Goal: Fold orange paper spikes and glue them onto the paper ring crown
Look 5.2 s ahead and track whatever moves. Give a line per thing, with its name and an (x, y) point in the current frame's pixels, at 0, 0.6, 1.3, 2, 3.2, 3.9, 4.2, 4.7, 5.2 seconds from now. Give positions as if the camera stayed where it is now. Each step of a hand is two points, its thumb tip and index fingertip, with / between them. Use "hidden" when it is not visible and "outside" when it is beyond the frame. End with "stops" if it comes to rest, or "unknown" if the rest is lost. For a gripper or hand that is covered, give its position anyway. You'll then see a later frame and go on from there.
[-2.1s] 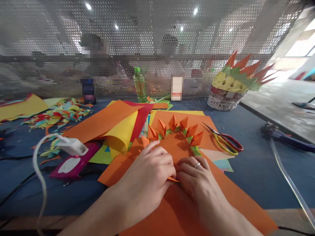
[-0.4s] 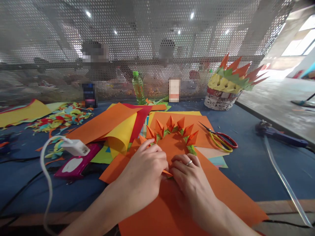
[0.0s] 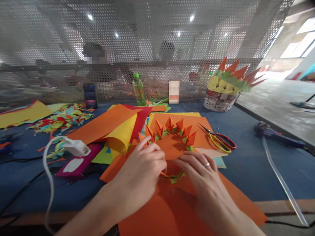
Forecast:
green paper ring crown with orange spikes: (170, 147) (168, 149) (174, 144) (176, 136) (179, 135) (173, 132) stops
small orange paper square: hidden hidden hidden hidden hidden (142, 157) (134, 173) (132, 175) (132, 175)
left hand: (156, 169)/(163, 176) (142, 177)/(138, 150) (149, 155)/(154, 139) (159, 150)/(165, 143) (172, 139)/(171, 131) (141, 152)/(139, 144) (134, 186)/(133, 170) (132, 181)/(131, 169) (131, 182)/(131, 169)
right hand: (175, 181)/(174, 164) (202, 153)/(197, 140) (202, 157)/(197, 149) (205, 169)/(200, 155) (198, 187)/(191, 182) (197, 190)/(190, 185) stops

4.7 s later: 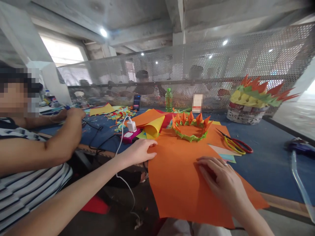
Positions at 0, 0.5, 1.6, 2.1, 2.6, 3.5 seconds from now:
small orange paper square: (157, 149) (157, 148) (156, 147) (156, 146) (157, 147) (200, 162)
left hand: (157, 151)/(158, 145) (157, 152)/(157, 146) (156, 150)/(157, 144) (158, 149)/(157, 143) (158, 150)/(158, 143) (194, 164)/(198, 168)
right hand: (203, 167)/(198, 164) (203, 167)/(198, 164) (203, 167)/(199, 164) (203, 166)/(199, 164) (202, 167)/(199, 164) (211, 169)/(202, 165)

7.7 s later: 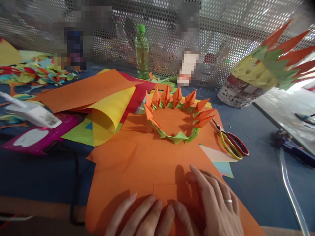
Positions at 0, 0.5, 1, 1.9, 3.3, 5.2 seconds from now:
small orange paper square: (171, 199) (172, 203) (171, 203) (163, 213) (171, 197) (173, 187)
right hand: (183, 197)/(194, 168) (198, 196)/(202, 171) (195, 202)/(184, 185) (175, 194)/(168, 195) (189, 215)/(172, 215) (178, 202)/(186, 210)

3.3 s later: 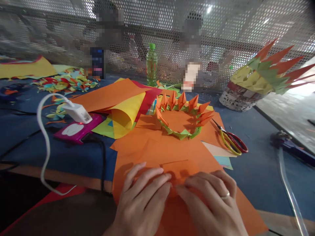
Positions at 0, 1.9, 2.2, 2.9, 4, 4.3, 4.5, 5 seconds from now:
small orange paper square: (178, 176) (179, 174) (179, 171) (179, 174) (181, 176) (183, 175) stops
left hand: (161, 190)/(173, 189) (169, 196)/(174, 185) (169, 196)/(175, 186) (171, 196)/(174, 187) (175, 204)/(178, 189) (171, 200)/(178, 188) (170, 198)/(177, 186) (170, 196)/(178, 186)
right hand: (192, 188)/(179, 189) (183, 186)/(190, 191) unknown

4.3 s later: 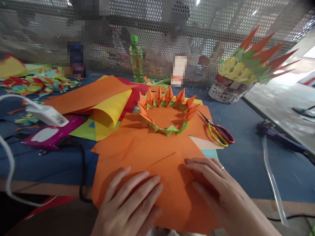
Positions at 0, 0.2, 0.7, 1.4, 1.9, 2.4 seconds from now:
small orange paper square: (168, 172) (169, 169) (168, 170) (172, 177) (176, 174) (177, 174)
left hand: (155, 200)/(163, 186) (154, 197)/(162, 184) (153, 196)/(162, 185) (159, 192)/(162, 175) (162, 198)/(177, 193) (171, 191)/(177, 198)
right hand: (197, 181)/(186, 169) (194, 174)/(184, 168) (190, 167)/(183, 155) (195, 185)/(184, 184) (202, 193)/(185, 185) (201, 203)/(190, 196)

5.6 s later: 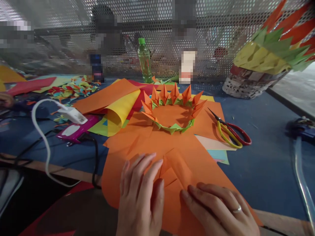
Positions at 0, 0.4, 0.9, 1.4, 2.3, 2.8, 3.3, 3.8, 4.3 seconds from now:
small orange paper square: (176, 172) (178, 171) (179, 173) (180, 177) (180, 175) (181, 174) (180, 174) (181, 175) (183, 173)
left hand: (155, 181)/(161, 163) (173, 201)/(182, 191) (169, 201)/(174, 186) (168, 207)/(176, 197) (172, 218)/(175, 201) (174, 211)/(180, 197) unknown
right hand: (197, 201)/(186, 193) (208, 199)/(195, 181) (200, 195)/(190, 194) (190, 198)/(191, 198) (188, 185)/(190, 189) (186, 184)/(190, 189) (191, 185)/(192, 185) (188, 187)/(191, 181) (209, 171)/(197, 161)

